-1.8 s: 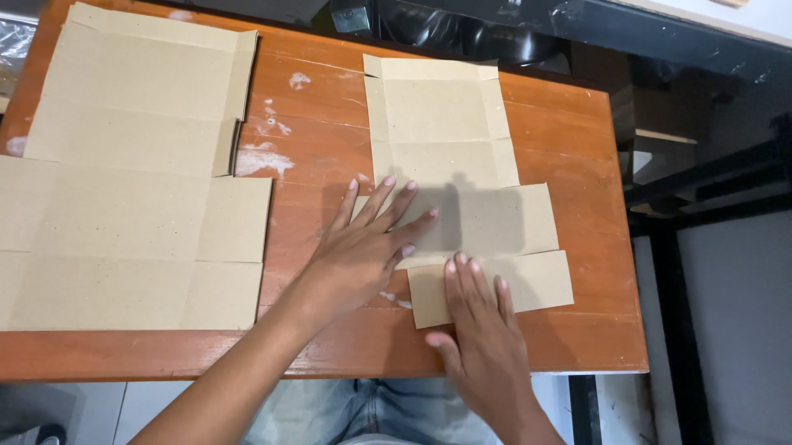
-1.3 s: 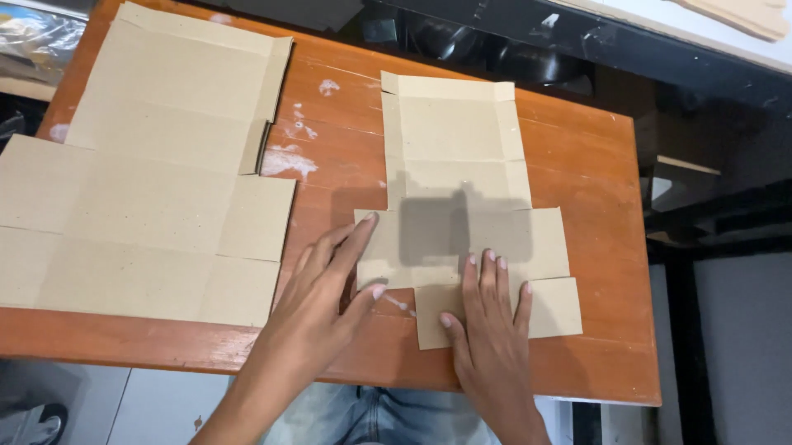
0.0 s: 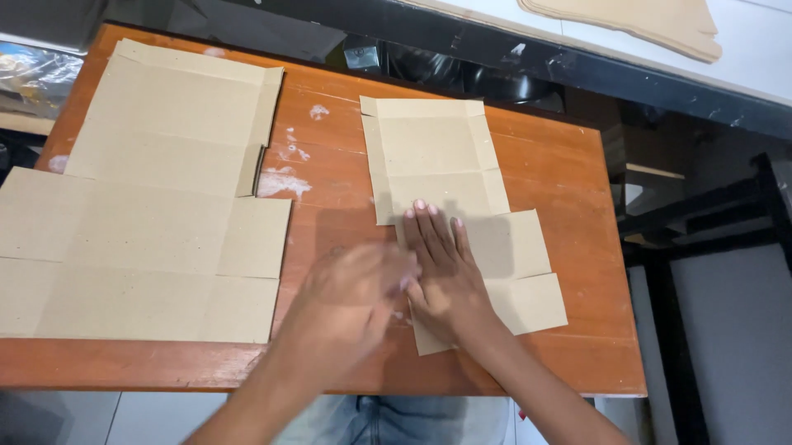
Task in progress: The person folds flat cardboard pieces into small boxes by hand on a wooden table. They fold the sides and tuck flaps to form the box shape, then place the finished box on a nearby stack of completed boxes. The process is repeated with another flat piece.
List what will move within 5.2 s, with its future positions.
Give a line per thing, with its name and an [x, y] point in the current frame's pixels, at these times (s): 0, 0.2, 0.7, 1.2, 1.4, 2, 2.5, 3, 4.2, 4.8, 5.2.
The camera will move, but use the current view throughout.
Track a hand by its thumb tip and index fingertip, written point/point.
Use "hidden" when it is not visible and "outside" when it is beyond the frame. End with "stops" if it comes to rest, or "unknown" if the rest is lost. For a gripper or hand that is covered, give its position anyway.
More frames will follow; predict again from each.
brown cardboard box blank: [445, 215] [446, 217] [448, 213] [450, 211] [454, 212] [455, 218] [464, 230] [457, 231] [444, 215] [451, 247] [460, 274]
left hand: [400, 279]/[414, 279] [424, 215]/[441, 191] [434, 225]/[444, 182] [434, 222]/[444, 181] [433, 221]/[446, 182] [420, 213]/[414, 169] [419, 279]/[422, 225] [426, 288]/[434, 245] [440, 331]/[432, 289] [447, 365]/[427, 309] [410, 267]/[376, 210]
right hand: [400, 271]/[408, 215] [391, 273]/[401, 227] [385, 341]/[411, 268] [389, 352]/[411, 282] [399, 310]/[427, 252] [404, 344]/[421, 279] [422, 346]/[426, 287] [397, 261]/[399, 210] [375, 264]/[394, 206] [410, 201]/[426, 153] [431, 239]/[436, 191]

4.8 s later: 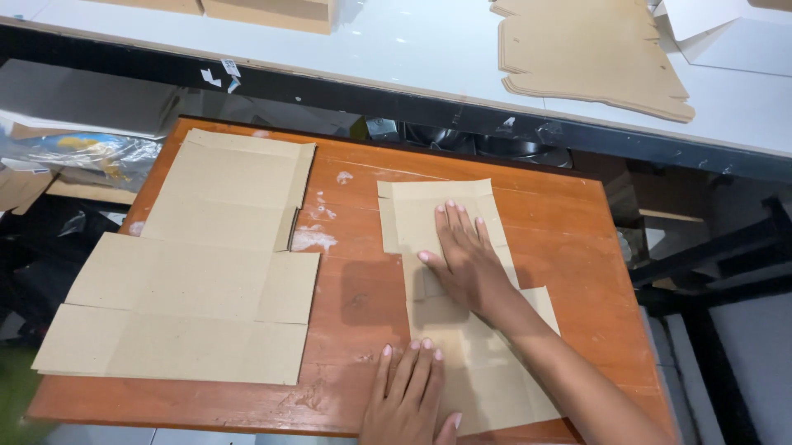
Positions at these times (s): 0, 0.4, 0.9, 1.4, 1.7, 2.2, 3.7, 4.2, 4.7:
brown cardboard box blank: [460, 294] [468, 319] [471, 325] [469, 322] [464, 321] [462, 321] [470, 321] stops
left hand: [461, 409]/[440, 354] [422, 312]/[391, 261] [438, 317]/[418, 274] [438, 342]/[415, 298] [425, 341]/[422, 297] [437, 347]/[413, 295] [439, 346]/[418, 294] [449, 329]/[422, 291] [457, 315]/[423, 269]
right hand: [422, 253]/[436, 210] [440, 287]/[444, 244] [420, 277]/[414, 245] [394, 285]/[393, 253] [393, 313]/[400, 263] [383, 273]/[393, 226] [389, 263]/[400, 222] [375, 279]/[363, 249] [409, 251]/[406, 226]

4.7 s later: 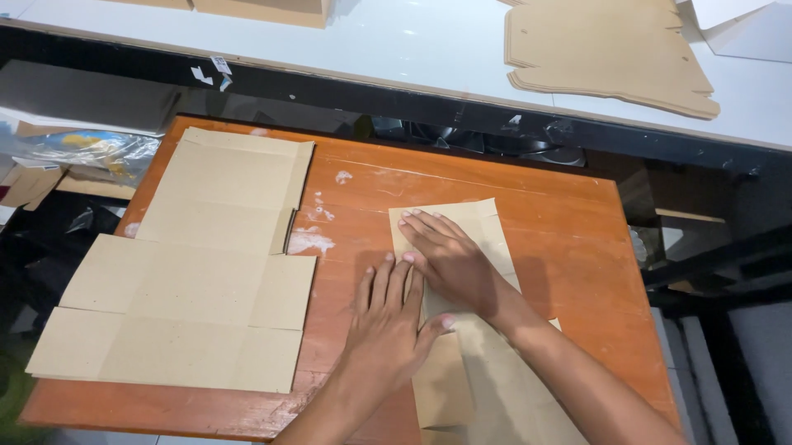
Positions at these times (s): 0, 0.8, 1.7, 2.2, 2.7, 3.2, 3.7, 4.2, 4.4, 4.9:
left hand: [452, 321]/[419, 272] [442, 325]/[419, 269] [441, 297]/[415, 249] [461, 258]/[436, 223] [468, 249]/[472, 217] [470, 253]/[471, 217] [466, 253]/[469, 218] [470, 249]/[470, 217] [464, 241]/[474, 215] [458, 252]/[481, 227]
right hand: [404, 254]/[401, 227] [370, 273]/[393, 226] [481, 223]/[492, 197] [462, 246]/[478, 209] [472, 239]/[477, 208] [461, 245]/[468, 213] [460, 239]/[472, 208] [486, 271]/[505, 229] [468, 282]/[486, 235] [456, 293]/[465, 253]

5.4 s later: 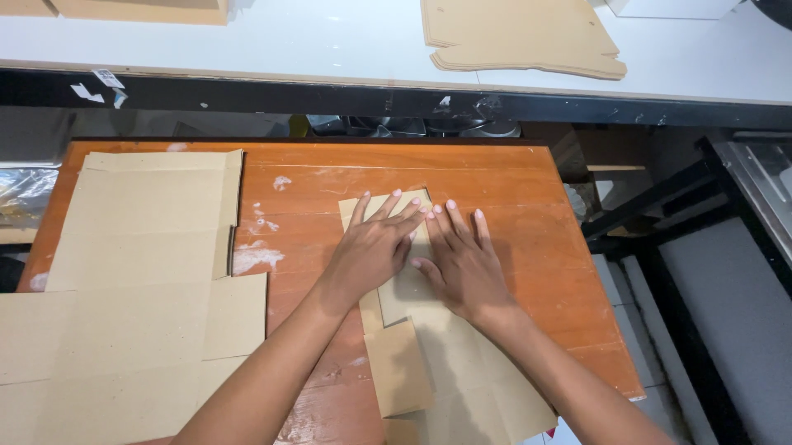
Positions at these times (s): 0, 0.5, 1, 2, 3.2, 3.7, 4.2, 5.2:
left hand: [410, 238]/[428, 213] [416, 238]/[427, 216] [420, 237]/[427, 214] [449, 266]/[437, 250] [434, 265]/[455, 269] [447, 282]/[450, 278] [444, 324]/[458, 292] [442, 322]/[440, 311]
right hand: [409, 261]/[429, 218] [421, 306]/[439, 256] [417, 284]/[432, 238] [446, 342]/[440, 300] [499, 376]/[531, 323] [454, 405]/[457, 364] [465, 375]/[468, 321] [464, 433]/[479, 365]

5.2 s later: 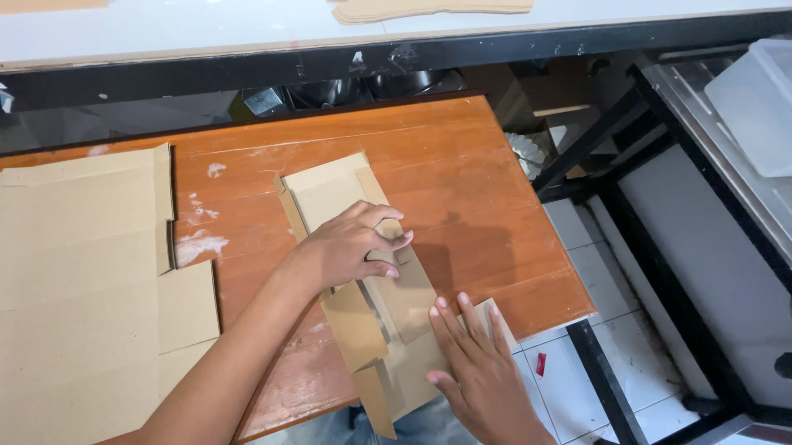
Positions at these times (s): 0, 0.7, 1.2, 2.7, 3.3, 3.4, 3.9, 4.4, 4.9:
brown cardboard box blank: [372, 277] [364, 257] [365, 250] [355, 250] [358, 252] [359, 252] [354, 256] [350, 252] [339, 247]
left hand: [396, 277]/[395, 269] [386, 240]/[398, 222] [437, 388]/[449, 288] [423, 365]/[422, 319] [424, 367]/[420, 320] [431, 381]/[422, 318] [334, 333]/[373, 314] [345, 343]/[318, 303] [309, 298]/[294, 281]
right hand: [425, 373]/[432, 309] [471, 351]/[501, 294] [480, 323]/[513, 274] [442, 389]/[433, 333] [446, 392]/[432, 348] [451, 394]/[438, 359] [430, 388]/[430, 259] [418, 347]/[416, 268] [404, 260]/[400, 220]

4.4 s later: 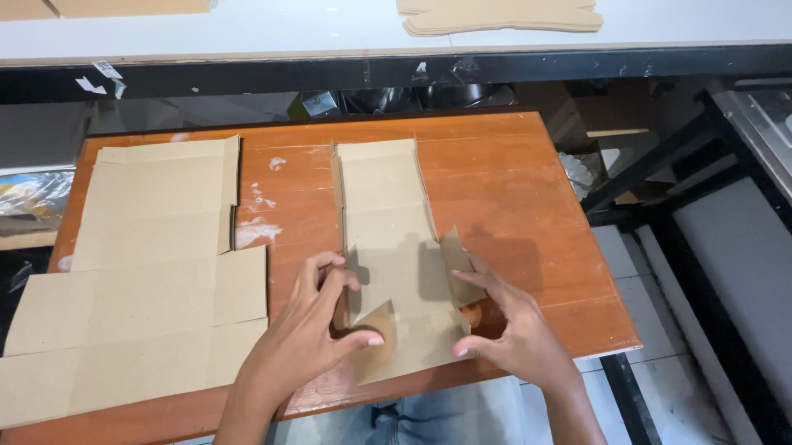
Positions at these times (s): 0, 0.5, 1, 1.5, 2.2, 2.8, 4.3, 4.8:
brown cardboard box blank: [392, 250] [383, 244] [374, 239] [387, 249] [393, 267] [398, 272] [403, 263] [403, 273]
left hand: [379, 337]/[356, 296] [349, 289]/[337, 271] [333, 287]/[313, 225] [347, 264]/[332, 241] [336, 265]/[346, 243] [328, 264]/[351, 245] [328, 277]/[352, 228] [309, 275]/[304, 255]
right hand: [450, 350]/[454, 273] [443, 264]/[443, 225] [447, 257]/[425, 227] [440, 262]/[430, 231] [449, 235]/[432, 218] [480, 250]/[501, 243] [481, 244]/[485, 217] [488, 248]/[498, 224]

